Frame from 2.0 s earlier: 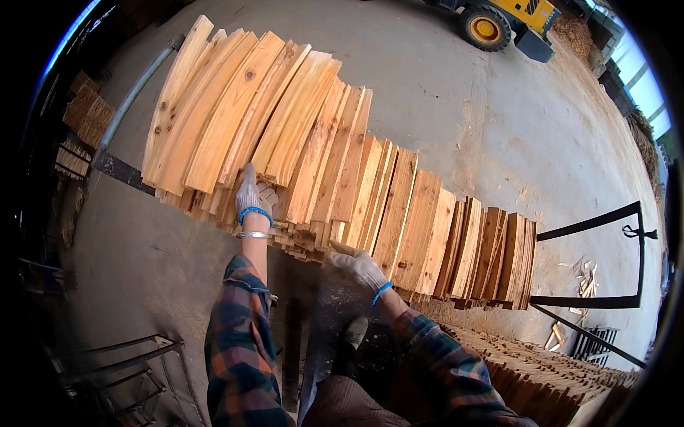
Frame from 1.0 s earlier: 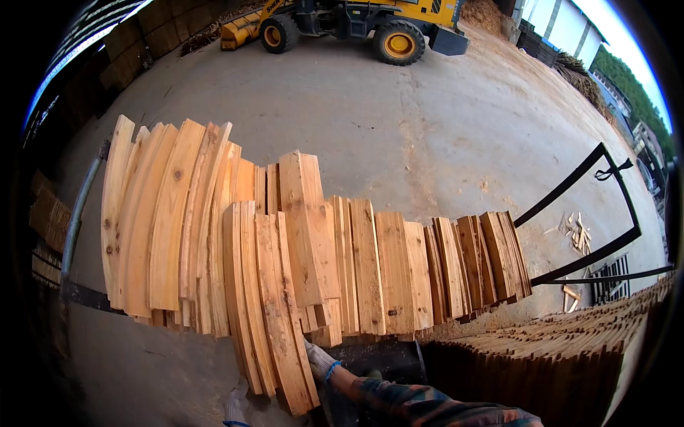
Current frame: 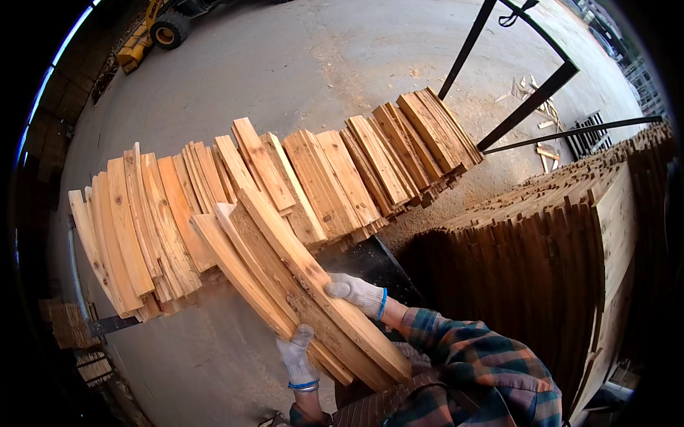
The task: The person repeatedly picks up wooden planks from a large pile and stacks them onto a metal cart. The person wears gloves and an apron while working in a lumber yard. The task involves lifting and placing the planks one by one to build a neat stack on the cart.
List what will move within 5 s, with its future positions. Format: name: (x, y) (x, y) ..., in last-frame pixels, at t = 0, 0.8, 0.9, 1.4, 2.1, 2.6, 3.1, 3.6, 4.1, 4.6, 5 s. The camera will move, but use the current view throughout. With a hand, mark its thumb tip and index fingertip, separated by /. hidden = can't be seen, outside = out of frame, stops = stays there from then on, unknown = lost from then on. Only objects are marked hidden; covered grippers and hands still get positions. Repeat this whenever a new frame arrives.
bundle of long wooden planks: (299, 288) (624, 333) (619, 331) (594, 374) (623, 357) (623, 357) (601, 376) (616, 318) (612, 337) (601, 356) (606, 338)
narrow wooden plank: hidden hidden hidden hidden (627, 358) (596, 395) stops
left hand: (293, 326)/(288, 316) (632, 309)/(629, 305) (626, 301)/(622, 298) (616, 289)/(623, 264) (609, 306)/(618, 279) (617, 309)/(625, 296) (613, 307)/(619, 290) (614, 295)/(620, 281) (613, 292)/(620, 278) stops
right hand: (330, 287)/(310, 286) (633, 337)/(629, 326) (627, 342)/(621, 334) (607, 366)/(606, 367) (621, 345)/(622, 340) (594, 393)/(596, 394) (604, 375)/(602, 371) (627, 312)/(620, 312) (612, 331)/(619, 334) (609, 340)/(612, 344) (616, 317)/(619, 320)

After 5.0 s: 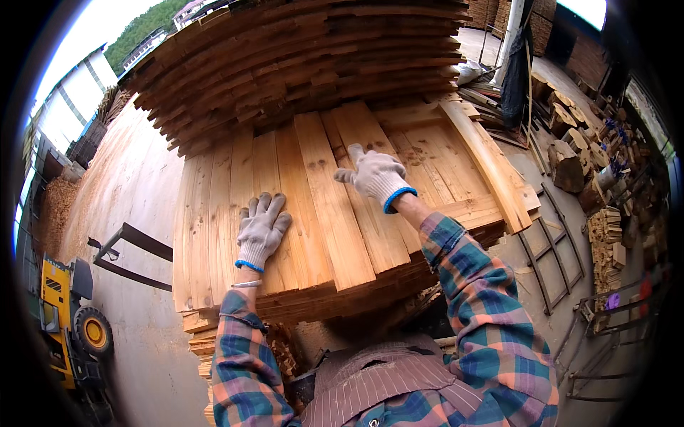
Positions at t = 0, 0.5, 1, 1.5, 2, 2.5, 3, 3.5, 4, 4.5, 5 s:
flat wooden plank: (331, 203) (293, 227) (333, 282) (415, 174) (410, 164) hidden hidden hidden hidden hidden hidden
left hand: (285, 217)/(278, 200) (272, 318)/(296, 308) (296, 324)/(288, 310) (318, 258)/(299, 235) (321, 252)/(304, 235) (331, 244)/(311, 235) (270, 417)/(267, 419) outside outside outside outside
right hand: (335, 185)/(355, 158) (359, 276)/(343, 234) (355, 281)/(329, 262) (413, 167)/(413, 153) (467, 166)/(476, 140) (426, 142)/(423, 127) (262, 392)/(249, 369) outside outside outside/(277, 426) outside

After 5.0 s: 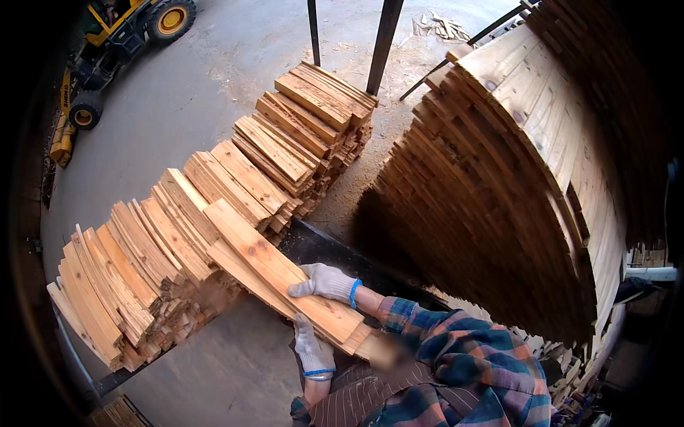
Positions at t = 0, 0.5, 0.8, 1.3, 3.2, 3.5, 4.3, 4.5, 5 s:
small bundle of wooden planks: (286, 280) (633, 277) (624, 312) (624, 301) hidden hidden hidden hidden hidden
left hand: (312, 322)/(301, 308) (620, 259)/(610, 249) (618, 291)/(613, 272) (603, 296)/(612, 273) (424, 295)/(403, 277) (230, 321)/(213, 329) (202, 301)/(210, 309) (204, 296)/(219, 303) (207, 290)/(209, 293)
right hand: (289, 293)/(293, 279) (624, 302)/(617, 279) (611, 315)/(606, 313) (611, 297)/(604, 297) (486, 306)/(483, 269) (307, 283)/(296, 255) (241, 265)/(248, 251) (250, 263)/(256, 254) (252, 260)/(263, 255)

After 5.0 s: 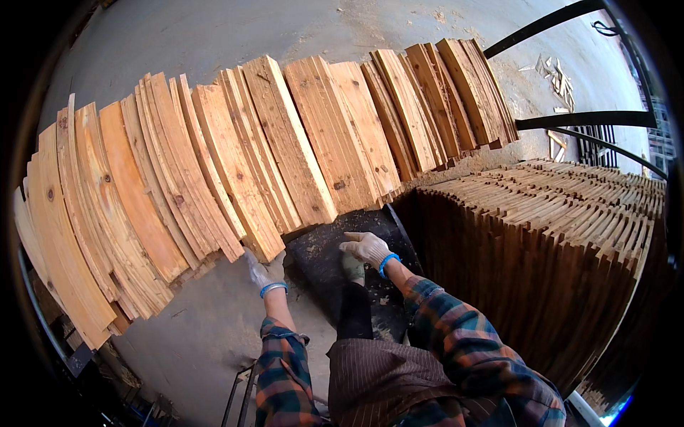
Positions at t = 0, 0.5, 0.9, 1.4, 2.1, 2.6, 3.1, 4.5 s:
bundle of pale wooden planks: (329, 136) (329, 136) (329, 136) (329, 136) (342, 132) (390, 236) (446, 305) (592, 342)
left hand: (252, 247)/(245, 244) (253, 262)/(261, 246) (334, 202)/(342, 199) (328, 201)/(339, 197) (362, 183)/(340, 181) (382, 292)/(380, 284) (420, 315)/(423, 303) (597, 398)/(603, 358)
right hand: (342, 246)/(347, 237) (366, 216)/(381, 199) (353, 205)/(369, 181) (351, 206)/(368, 183) (376, 184)/(385, 163) (411, 233)/(409, 212) (465, 324)/(466, 290) (596, 359)/(621, 328)

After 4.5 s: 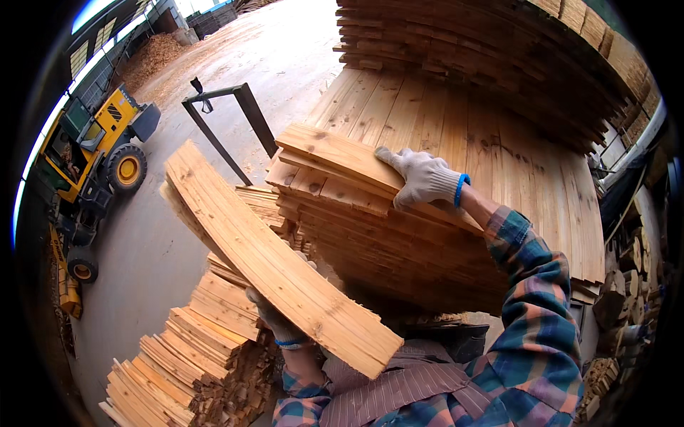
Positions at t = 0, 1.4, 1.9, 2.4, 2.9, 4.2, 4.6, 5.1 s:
bundle of pale wooden planks: (276, 262) (268, 248) (357, 137) (360, 144) (358, 144) (357, 146) (353, 135) (339, 131)
thin wooden plank: (363, 165) (408, 91) (397, 84) stops
left hand: (247, 292)/(282, 253) (276, 281)/(295, 255) (350, 119)/(345, 127) (321, 131)/(310, 126) (308, 124)/(306, 120) (313, 118)/(311, 113) stops
right hand: (403, 209)/(386, 152) (410, 105)/(399, 86) (381, 115)/(377, 127) (424, 139)/(422, 142) (423, 137)/(421, 141) (350, 122)/(375, 92) (381, 141)/(429, 125) (353, 134)/(393, 110)

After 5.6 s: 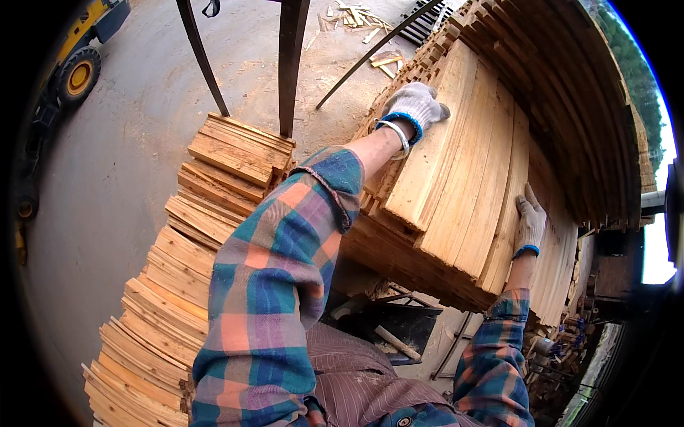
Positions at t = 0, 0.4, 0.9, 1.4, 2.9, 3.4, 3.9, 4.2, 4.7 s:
bundle of pale wooden planks: (470, 171) (463, 152) (463, 169) (463, 169) hidden hidden hidden hidden hidden
bundle of rough wooden planks: (232, 158) (232, 158) (232, 158) (232, 158) (228, 162) (232, 161) (226, 165) (217, 171) (221, 178)
left hand: (449, 115)/(429, 94) (417, 78)/(402, 63) (454, 113)/(435, 82) (192, 261)/(195, 259) (226, 171)/(229, 183) (234, 171)/(238, 184) (214, 176)/(212, 186) (208, 187)/(207, 198) (206, 191)/(213, 199)
right hand: (520, 194)/(526, 183) (524, 186)/(530, 176) (521, 178)/(524, 167) (511, 270)/(506, 220) (271, 170)/(272, 176) (301, 169)/(290, 174) (259, 182)/(266, 191) (243, 190)/(253, 186) (234, 175)/(236, 185)

